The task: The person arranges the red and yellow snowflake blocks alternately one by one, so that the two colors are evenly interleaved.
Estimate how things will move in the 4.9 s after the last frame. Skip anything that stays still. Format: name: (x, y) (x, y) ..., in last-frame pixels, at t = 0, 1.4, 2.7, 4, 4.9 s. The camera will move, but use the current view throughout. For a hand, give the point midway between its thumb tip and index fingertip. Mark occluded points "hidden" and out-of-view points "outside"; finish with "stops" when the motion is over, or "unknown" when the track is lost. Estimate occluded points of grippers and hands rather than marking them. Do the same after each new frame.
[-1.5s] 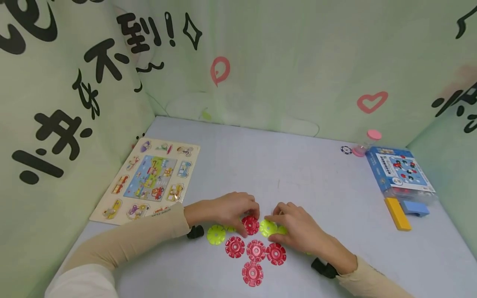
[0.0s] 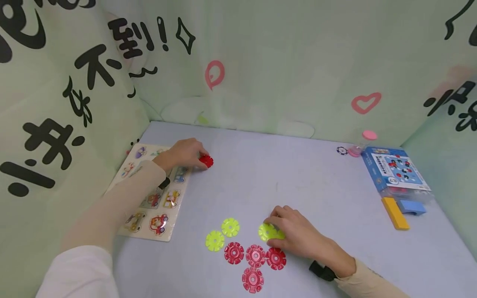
yellow snowflake block: (267, 232) (232, 170) (221, 164) stops
left hand: (216, 162) (214, 162) (219, 159) (228, 163) (228, 163)
right hand: (272, 232) (237, 171) (250, 214) (258, 255) (251, 251)

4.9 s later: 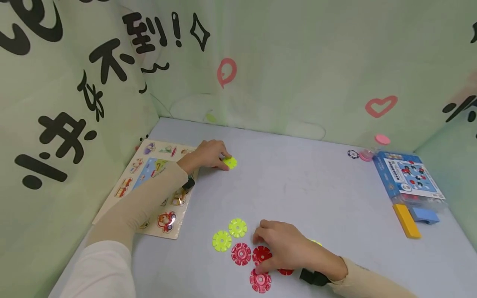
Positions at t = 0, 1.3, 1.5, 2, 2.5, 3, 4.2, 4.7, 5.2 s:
red snowflake block: (262, 256) (264, 256) (267, 236) (248, 168) (244, 164) stops
yellow snowflake block: (238, 228) (238, 228) (238, 228) (238, 228) (238, 228) (238, 228) (239, 229) (257, 193) (261, 167)
left hand: (237, 163) (237, 163) (237, 163) (237, 163) (237, 163) (245, 162) (254, 166) stops
right hand: (260, 254) (264, 255) (266, 235) (253, 169) (247, 164) (264, 191) (243, 230) (260, 194) (264, 167)

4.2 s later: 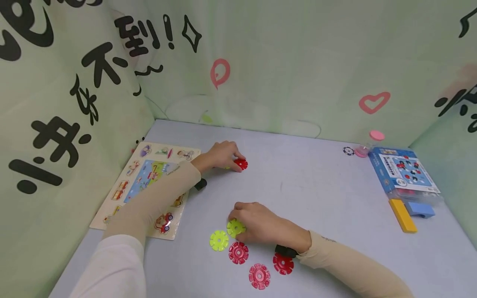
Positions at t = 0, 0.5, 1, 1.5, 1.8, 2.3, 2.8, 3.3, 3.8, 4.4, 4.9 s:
yellow snowflake block: (236, 228) (252, 192) (257, 166) (256, 168) (257, 168) (257, 168) (257, 168) (257, 168) (257, 168) (257, 168) hidden
red snowflake block: (283, 263) (283, 263) (283, 263) (283, 263) (282, 262) (285, 265) (286, 270) (279, 175) (272, 169) stops
left hand: (250, 165) (249, 165) (250, 165) (253, 165) (262, 166) (262, 167) (262, 167) (262, 167) (262, 167) (265, 167) (280, 170)
right hand: (239, 229) (255, 192) (259, 166) (272, 188) (279, 253) (284, 269) (283, 272) (281, 177) (275, 169) (292, 228) (293, 244)

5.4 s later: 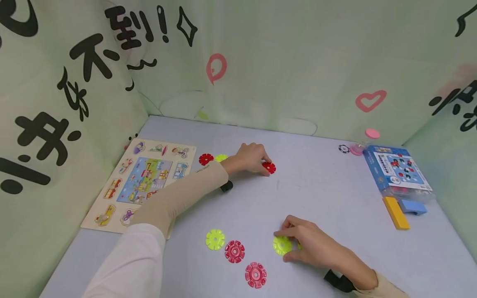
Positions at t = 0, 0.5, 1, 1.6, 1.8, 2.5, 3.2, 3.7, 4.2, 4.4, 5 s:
yellow snowflake block: (282, 244) (282, 247) (288, 175) (283, 170) stops
red snowflake block: (256, 275) (256, 275) (256, 275) (256, 275) (256, 275) (256, 275) (257, 278) (260, 285) (302, 183) (300, 171) (298, 173)
left hand: (277, 169) (276, 169) (276, 169) (276, 169) (276, 167) (289, 172) stops
right hand: (282, 246) (282, 248) (290, 176) (287, 172) (285, 176) (287, 254) (258, 280) (259, 285) (301, 185) (302, 173) (303, 175)

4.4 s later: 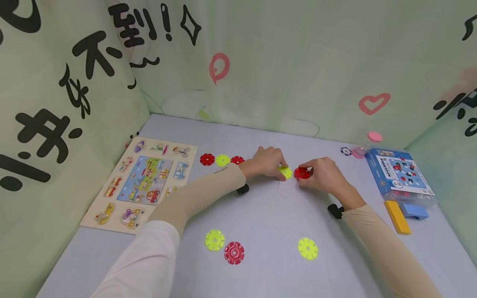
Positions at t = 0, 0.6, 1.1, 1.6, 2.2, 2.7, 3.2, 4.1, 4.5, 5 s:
yellow snowflake block: (308, 248) (308, 248) (308, 248) (309, 249) (312, 256) (316, 251) (320, 178) (315, 178) stops
left hand: (292, 173) (292, 173) (304, 175) stops
right hand: (303, 175) (304, 177) (308, 242) (308, 252) (310, 258) (312, 250) (321, 179) (317, 180) (268, 232) (231, 250)

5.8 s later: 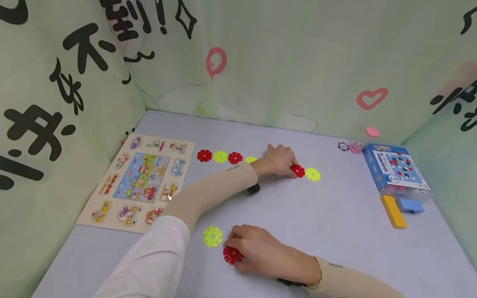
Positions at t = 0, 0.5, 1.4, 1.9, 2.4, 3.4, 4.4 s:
red snowflake block: (233, 253) (248, 257) (329, 178) stops
yellow snowflake block: (212, 237) (212, 237) (212, 237) (212, 237) (212, 237) (217, 242) (275, 242)
left hand: (302, 171) (302, 171) (317, 175) stops
right hand: (238, 253) (253, 256) (332, 178) (331, 178) (261, 233) (222, 244) (277, 242)

